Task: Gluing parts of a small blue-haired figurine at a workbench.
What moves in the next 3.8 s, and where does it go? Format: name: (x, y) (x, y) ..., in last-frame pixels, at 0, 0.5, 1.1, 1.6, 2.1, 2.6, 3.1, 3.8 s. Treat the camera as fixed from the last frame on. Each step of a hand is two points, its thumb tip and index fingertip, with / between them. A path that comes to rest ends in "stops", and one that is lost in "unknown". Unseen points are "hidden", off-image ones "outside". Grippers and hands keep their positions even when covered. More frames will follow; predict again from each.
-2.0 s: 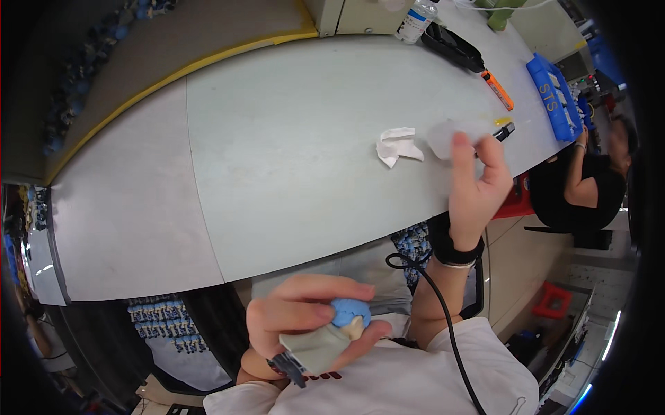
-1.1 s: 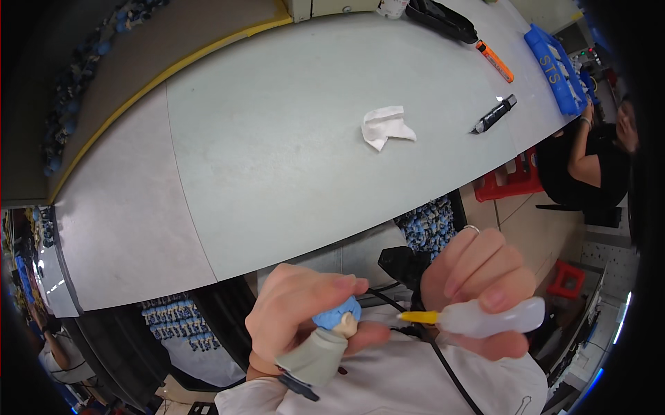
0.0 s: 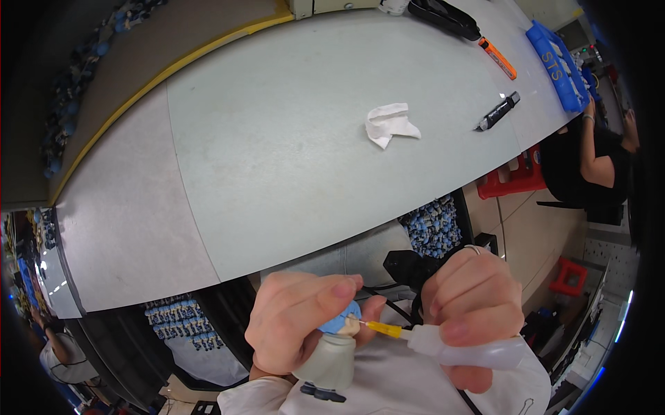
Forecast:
blue-haired figurine in a grey cape: (331, 353) (331, 351) (323, 331) (346, 339) (348, 337) (354, 343) (348, 344) (337, 327)
translucent glue bottle with yellow nozzle: (457, 347) (448, 351) (448, 125) stops
left hand: (381, 301)/(347, 287) (374, 303)/(330, 296) (389, 330)/(335, 288) (399, 345)/(347, 299) (385, 323)/(360, 297) (399, 337)/(356, 304) (398, 337)/(350, 311) (397, 343)/(354, 295)
right hand: (455, 400)/(443, 329) (459, 405)/(450, 340) (462, 143)/(490, 118) (396, 308)/(401, 303) (396, 305)/(398, 302) (397, 312)/(399, 306) (396, 315)/(397, 309) (383, 307)/(399, 303)

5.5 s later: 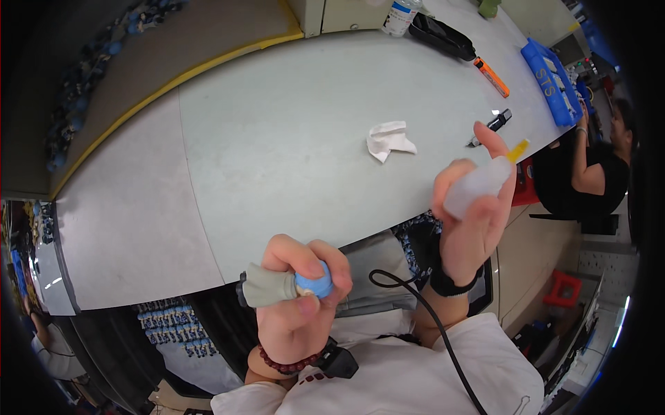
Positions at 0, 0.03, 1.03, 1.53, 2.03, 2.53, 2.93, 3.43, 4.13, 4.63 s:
blue-haired figurine in a grey cape: (283, 284) (280, 284) (283, 286) (281, 299) (288, 302) (276, 297) (300, 309) (323, 334) (310, 310) (309, 315)
translucent glue bottle with yellow nozzle: (479, 185) (474, 191) (440, 314) (436, 318) (517, 217) (453, 123) stops
left hand: (317, 301)/(310, 268) (313, 299)/(307, 268) (318, 303)/(306, 270) (321, 315)/(309, 276) (325, 316)/(314, 277) (315, 312)/(312, 285) (332, 346)/(331, 281) (371, 336)/(343, 288) (356, 333)/(335, 278) (349, 336)/(333, 283)
right hand: (476, 177)/(470, 138) (487, 191)/(474, 141) (437, 373)/(416, 292) (397, 360)/(403, 291) (540, 248)/(524, 181) (442, 130)/(464, 111) (385, 290)/(395, 288) (373, 289)/(382, 283) (369, 291)/(377, 283) (366, 295)/(373, 291)

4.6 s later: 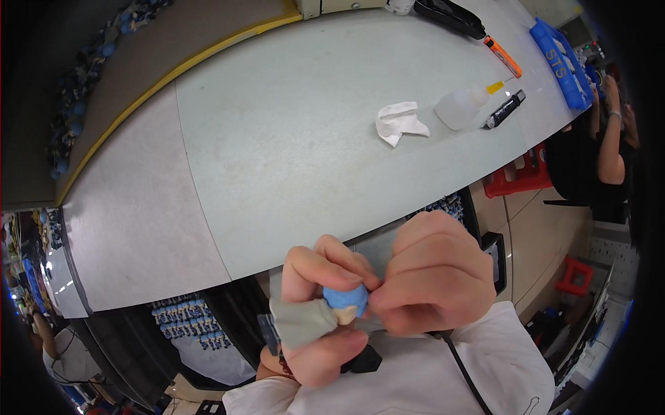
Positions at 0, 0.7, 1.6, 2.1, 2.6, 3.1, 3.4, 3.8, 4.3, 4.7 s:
blue-haired figurine in a grey cape: (316, 316) (334, 350) (339, 361) (297, 310) (295, 322) (369, 313) (370, 298) (246, 319) (199, 345) hidden
translucent glue bottle with yellow nozzle: (462, 106) (462, 106) (462, 106) (462, 106) (462, 106) (462, 106) (462, 106) (479, 99) (481, 100) (493, 105)
left hand: (359, 337)/(340, 282) (381, 329)/(360, 300) (391, 331)/(368, 311) (354, 332)/(327, 289) (336, 362)/(316, 314) (354, 370)/(325, 270) (360, 308)/(351, 278) (245, 334)/(233, 321) (200, 345)/(196, 347) (191, 343)/(190, 346)
right hand: (377, 292)/(384, 290) (393, 297)/(401, 297) (396, 309)/(406, 306) (379, 294)/(384, 299) (355, 324)/(364, 294) (391, 318)/(405, 278) (378, 309)/(385, 274) (476, 97)/(489, 85) (480, 92)/(480, 86) (488, 99)/(484, 98)

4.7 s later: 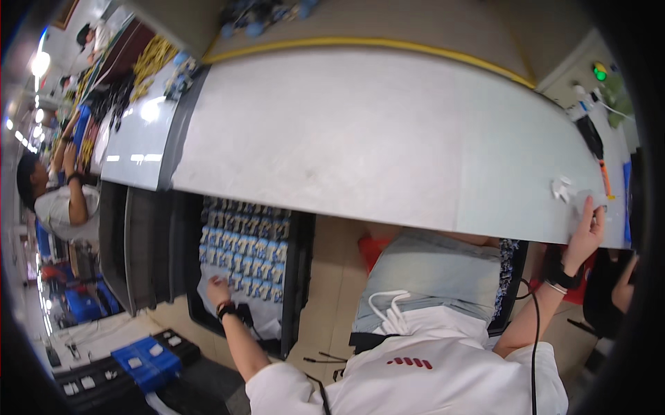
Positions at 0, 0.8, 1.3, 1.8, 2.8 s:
translucent glue bottle with yellow nozzle: (590, 204) (583, 213) (594, 239) (581, 255) (582, 268)
blue-haired figurine in a grey cape: hidden (290, 15) (492, 188) (514, 258) (514, 251)
left hand: (220, 278)/(216, 280) (291, 24)/(286, 6) (493, 213)/(485, 159) (523, 288)/(520, 249) (519, 283)/(517, 247)
right hand: (588, 200)/(585, 198) (581, 210)/(581, 206) (592, 238)/(591, 224) (588, 272)/(565, 236) (590, 304)/(561, 265)

